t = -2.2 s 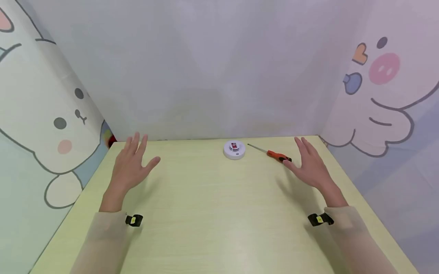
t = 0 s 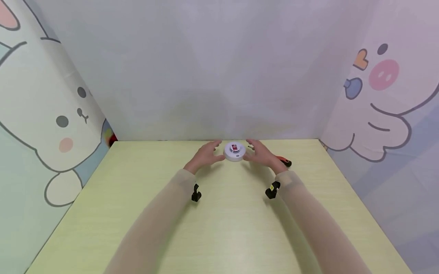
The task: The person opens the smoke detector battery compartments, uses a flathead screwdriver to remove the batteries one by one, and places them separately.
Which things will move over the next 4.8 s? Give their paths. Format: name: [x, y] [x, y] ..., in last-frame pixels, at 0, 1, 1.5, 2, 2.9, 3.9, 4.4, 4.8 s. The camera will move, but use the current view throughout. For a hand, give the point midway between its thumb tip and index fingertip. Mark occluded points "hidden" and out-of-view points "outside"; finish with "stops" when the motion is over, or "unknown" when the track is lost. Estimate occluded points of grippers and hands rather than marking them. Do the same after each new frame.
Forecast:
round white smoke detector: [235, 151] [234, 151] [234, 153] [233, 156] [231, 160] [225, 169] [221, 174] [220, 177]
left hand: [223, 149] [229, 154] [228, 155] [228, 157] [226, 162] [219, 171] [214, 175] [213, 180]
right hand: [246, 148] [240, 152] [239, 155] [238, 157] [236, 162] [230, 172] [227, 176] [226, 180]

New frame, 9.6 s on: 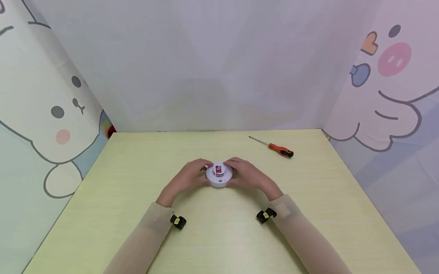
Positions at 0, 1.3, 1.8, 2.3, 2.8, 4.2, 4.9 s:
round white smoke detector: [219, 174] [219, 169] [219, 166] [218, 164] [219, 163] [219, 164] [219, 168]
left hand: [212, 175] [209, 171] [209, 169] [209, 166] stops
right hand: [225, 175] [225, 169] stops

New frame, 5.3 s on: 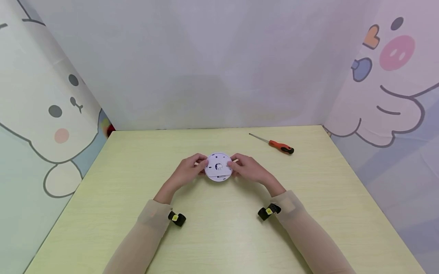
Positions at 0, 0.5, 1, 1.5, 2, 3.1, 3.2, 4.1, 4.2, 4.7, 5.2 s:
left hand: [208, 163] [210, 167] [210, 170] [211, 172] [212, 173] [214, 174] [214, 173] [214, 175] [214, 174] [213, 171] [213, 175]

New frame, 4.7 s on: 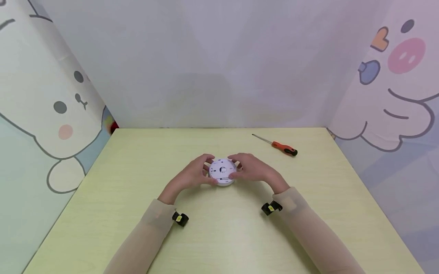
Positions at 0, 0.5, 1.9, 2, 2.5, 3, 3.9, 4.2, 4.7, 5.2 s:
flat white cover plate: [222, 170] [221, 171] [220, 170] [220, 170] [223, 166] [240, 159] [262, 153] [263, 155] stops
right hand: [228, 169] [223, 169] [220, 172] [220, 172] [227, 167] [245, 159] [268, 155] [270, 156] stops

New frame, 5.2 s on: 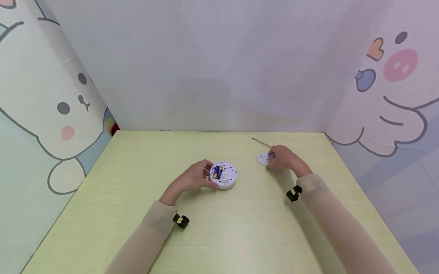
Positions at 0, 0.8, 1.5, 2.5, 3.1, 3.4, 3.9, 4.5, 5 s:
orange and black screwdriver: [265, 145] [265, 145] [265, 145] [265, 145] [265, 145] [265, 145] [273, 149] [270, 145] [258, 150]
right hand: [270, 162] [256, 157] [234, 169] [253, 154] [282, 147] [284, 148] [282, 152] [281, 148] [268, 153]

